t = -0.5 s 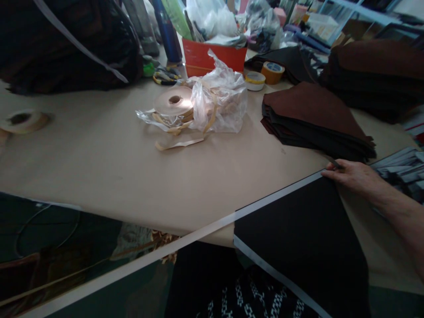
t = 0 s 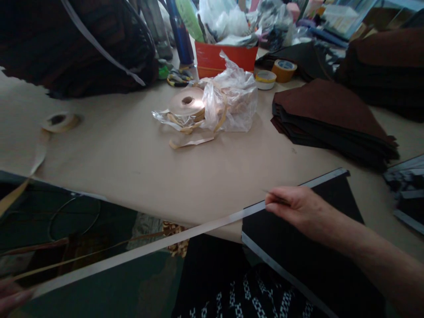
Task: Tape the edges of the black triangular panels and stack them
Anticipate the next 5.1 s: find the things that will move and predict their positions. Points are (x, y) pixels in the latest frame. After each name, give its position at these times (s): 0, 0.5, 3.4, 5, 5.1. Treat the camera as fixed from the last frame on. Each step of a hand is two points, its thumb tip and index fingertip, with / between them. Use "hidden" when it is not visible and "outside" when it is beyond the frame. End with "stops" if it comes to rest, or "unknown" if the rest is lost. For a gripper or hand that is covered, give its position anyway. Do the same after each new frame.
black triangular panel: (326, 108) (326, 108) (326, 108) hidden (329, 183)
small knife with yellow handle: (275, 196) (256, 193) outside hidden (338, 83)
long white tape strip from a roll: (159, 245) (164, 247) hidden (212, 194) (214, 196)
right hand: (269, 205)/(271, 210) (252, 205)/(254, 204) outside unknown

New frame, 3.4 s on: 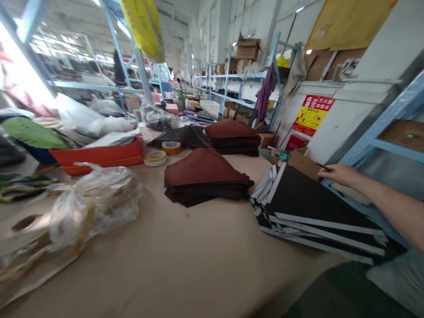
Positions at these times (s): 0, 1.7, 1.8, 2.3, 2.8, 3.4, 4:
black triangular panel: (204, 166) hidden (197, 256) (174, 271) stops
small knife with yellow handle: (325, 168) hidden (155, 191) (185, 270) (201, 298) (252, 234) (252, 234)
long white tape strip from a roll: hidden outside outside outside outside (213, 296) (213, 294)

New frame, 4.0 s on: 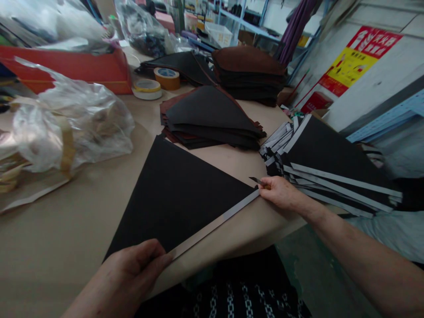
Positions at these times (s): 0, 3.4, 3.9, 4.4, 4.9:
small knife with yellow handle: (258, 182) (126, 275) (133, 293) (141, 311) (141, 304)
long white tape strip from a roll: (213, 225) outside outside outside outside
right hand: (262, 191)/(261, 194) (125, 290)/(141, 280) (134, 305)/(140, 315) (140, 306)/(150, 313) (142, 301)/(149, 305)

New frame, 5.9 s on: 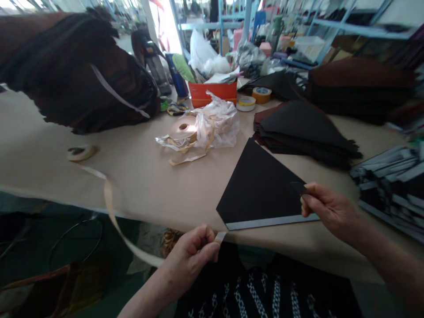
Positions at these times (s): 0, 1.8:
small knife with yellow handle: (300, 191) (384, 236)
long white tape strip from a roll: (219, 238) (278, 221)
left hand: (217, 241)/(210, 252) (276, 221)/(268, 229)
right hand: (302, 197)/(299, 203) (349, 242)/(344, 245)

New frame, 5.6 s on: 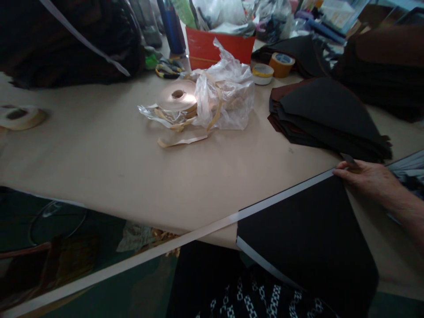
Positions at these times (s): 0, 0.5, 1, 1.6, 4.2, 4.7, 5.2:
black triangular panel: (323, 108) (323, 108) (323, 108) (323, 108) (323, 108) (322, 98) (380, 75)
small knife with yellow handle: (351, 163) (259, 203) (249, 197) (256, 235) outside (325, 115) (361, 108)
long white tape strip from a roll: (172, 245) (147, 257) (173, 252) (134, 248) hidden hidden (227, 191)
right hand: (335, 174)/(338, 171) (259, 208)/(263, 213) (250, 207)/(252, 209) (251, 229)/(247, 229) outside (324, 120)/(321, 119) (363, 114)/(351, 116)

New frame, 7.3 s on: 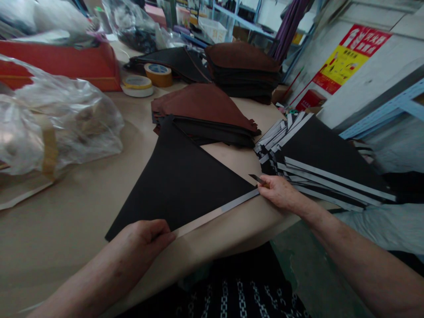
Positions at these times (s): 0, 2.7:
small knife with yellow handle: (258, 180) (212, 198)
long white tape strip from a roll: (215, 213) (27, 312)
right hand: (260, 188)/(260, 191) (204, 214)/(209, 211)

